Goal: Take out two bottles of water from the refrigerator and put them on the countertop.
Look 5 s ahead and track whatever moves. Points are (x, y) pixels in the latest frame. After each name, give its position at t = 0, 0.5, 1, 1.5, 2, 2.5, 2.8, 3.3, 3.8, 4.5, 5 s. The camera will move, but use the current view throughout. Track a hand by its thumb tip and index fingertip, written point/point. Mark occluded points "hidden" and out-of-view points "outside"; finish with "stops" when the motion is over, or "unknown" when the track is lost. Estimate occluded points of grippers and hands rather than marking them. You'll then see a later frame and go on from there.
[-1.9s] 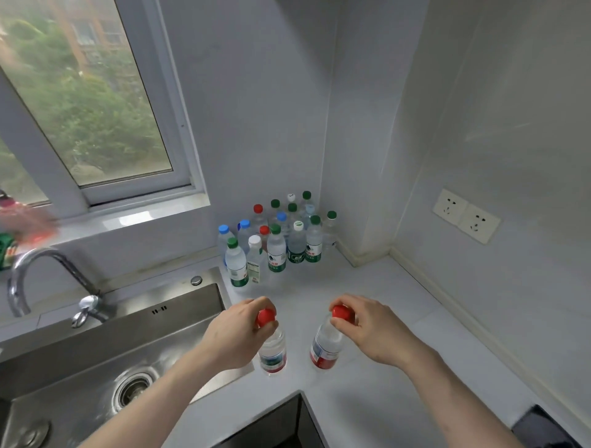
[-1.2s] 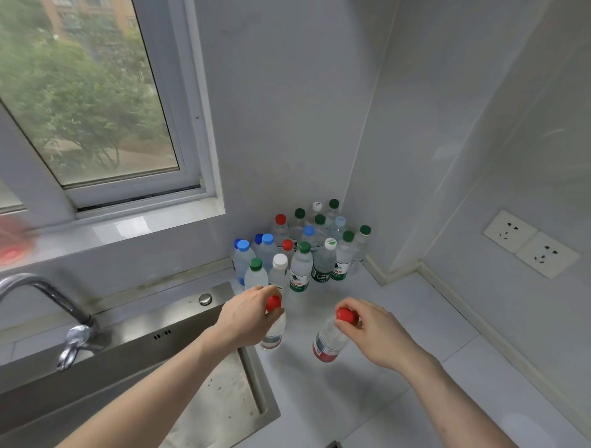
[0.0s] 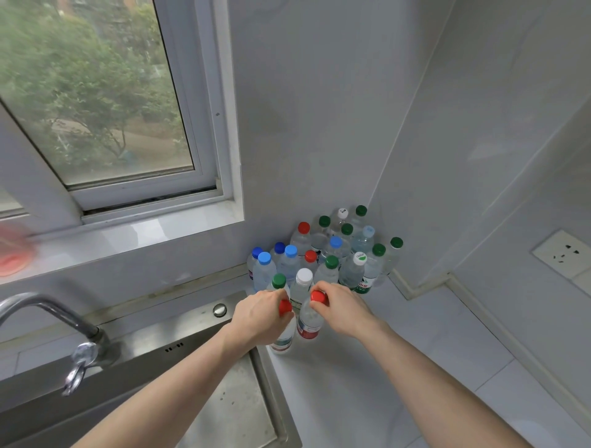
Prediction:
left hand: (294, 305)/(285, 303) (295, 308)/(286, 303) (279, 320)/(283, 295) (351, 396)/(366, 367) outside unknown
right hand: (310, 300)/(312, 295) (312, 300)/(310, 289) (343, 332)/(328, 295) outside/(432, 396) outside unknown

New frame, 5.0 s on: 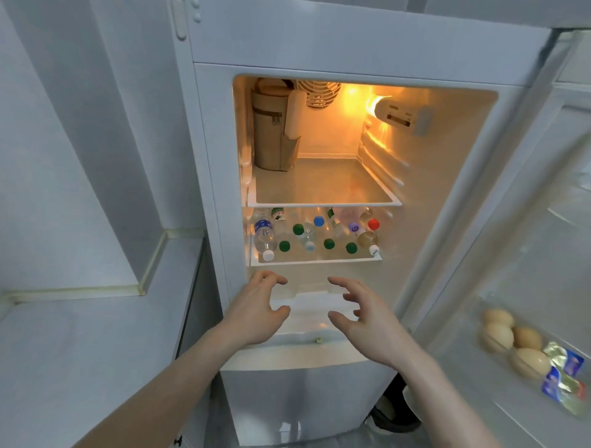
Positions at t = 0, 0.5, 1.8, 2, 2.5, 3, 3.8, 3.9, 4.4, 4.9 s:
white-capped bottle with blue label: (265, 237) (265, 237) (267, 238) (269, 244) (271, 280) (237, 410) outside outside hidden hidden
unlabeled clear bottle with green cap: (297, 224) (297, 224) (301, 227) (301, 229) (296, 237) (295, 329) outside outside hidden hidden
left hand: (289, 304)/(287, 279) (284, 257)/(263, 245) (270, 246)/(269, 250) (265, 250)/(258, 243) (253, 263)/(253, 269) (218, 378)/(211, 387) outside outside unknown
right hand: (332, 310)/(328, 276) (308, 240)/(314, 224) (302, 227)/(301, 227) (307, 227)/(306, 220) (316, 230)/(310, 223) (287, 306)/(286, 312) outside outside unknown

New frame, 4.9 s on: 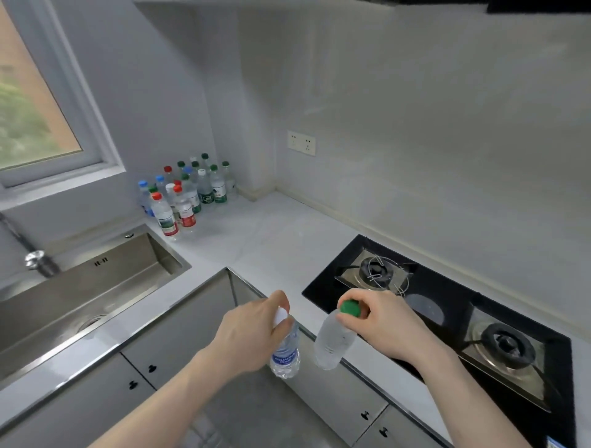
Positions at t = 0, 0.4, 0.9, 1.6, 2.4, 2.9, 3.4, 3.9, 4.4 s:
white-capped bottle with blue label: (284, 349) (232, 306) (228, 236) (209, 201) (194, 189) (195, 192) (195, 192) (195, 193) (189, 181)
unlabeled clear bottle with green cap: (335, 337) (276, 292) (261, 227) (238, 191) (222, 185) (216, 182) (209, 183) (206, 189) (203, 180)
left hand: (291, 311)/(284, 308) (239, 271)/(232, 271) (229, 214)/(223, 216) (210, 186)/(204, 187) (198, 178)/(196, 177) (199, 181)/(195, 179) (196, 180)/(192, 179) (187, 186)/(191, 186) (190, 180)/(188, 169)
right hand: (342, 314)/(342, 312) (279, 267)/(283, 267) (259, 212)/(264, 212) (240, 183)/(242, 184) (224, 176)/(227, 177) (218, 175)/(218, 175) (208, 175)/(208, 175) (205, 180)/(205, 179) (207, 180)/(211, 166)

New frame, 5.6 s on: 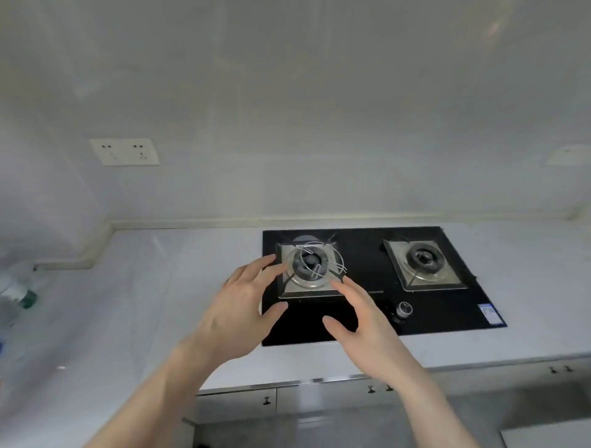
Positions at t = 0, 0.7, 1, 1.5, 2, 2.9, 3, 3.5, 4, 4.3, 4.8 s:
left hand: (283, 299)/(285, 260) outside outside outside outside outside outside outside outside outside outside
right hand: (325, 314)/(330, 276) outside outside outside outside outside outside outside outside outside outside

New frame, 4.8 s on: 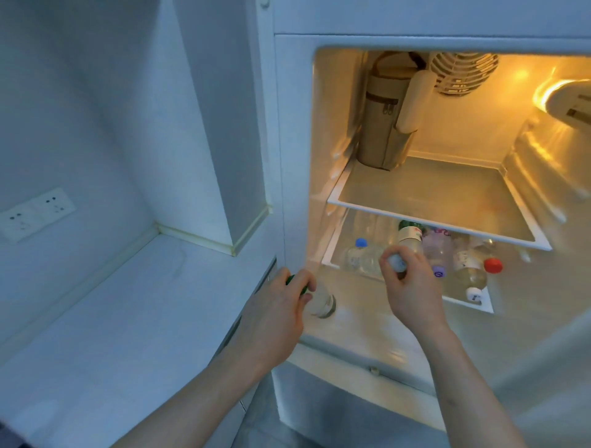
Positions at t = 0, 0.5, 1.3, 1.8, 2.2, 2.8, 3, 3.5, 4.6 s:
green-capped bottle with green and white label: (316, 297) (243, 427) outside hidden hidden hidden hidden hidden hidden
pale blue bottle with light blue cap: (381, 261) (336, 339) outside outside hidden hidden hidden hidden hidden
left hand: (307, 287)/(310, 286) (228, 399)/(233, 392) outside unknown
right hand: (385, 260)/(383, 260) (349, 326)/(345, 328) outside outside unknown

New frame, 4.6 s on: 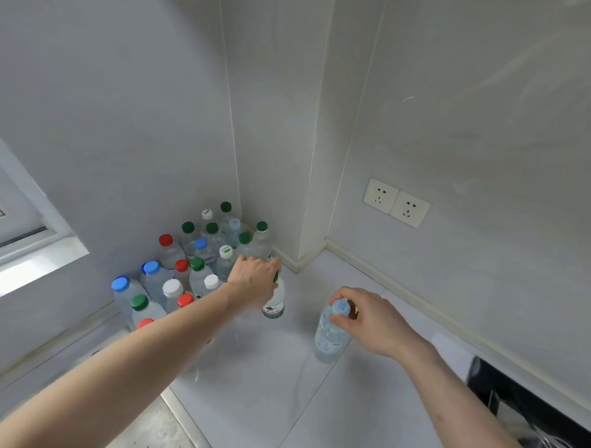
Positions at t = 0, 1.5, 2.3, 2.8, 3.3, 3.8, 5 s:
green-capped bottle with green and white label: (273, 297) (260, 274) (259, 274) (259, 274) (259, 274) hidden hidden
pale blue bottle with light blue cap: (332, 332) (278, 263) (277, 262) (277, 262) (277, 262) hidden hidden
left hand: (277, 278)/(274, 268) (248, 253)/(254, 249) (246, 270)/(252, 243) (232, 338)/(238, 311) (364, 398)/(378, 367) outside unknown
right hand: (333, 314)/(335, 307) (276, 248)/(276, 243) (284, 254)/(277, 239) (319, 316)/(316, 289) outside/(470, 401) outside unknown

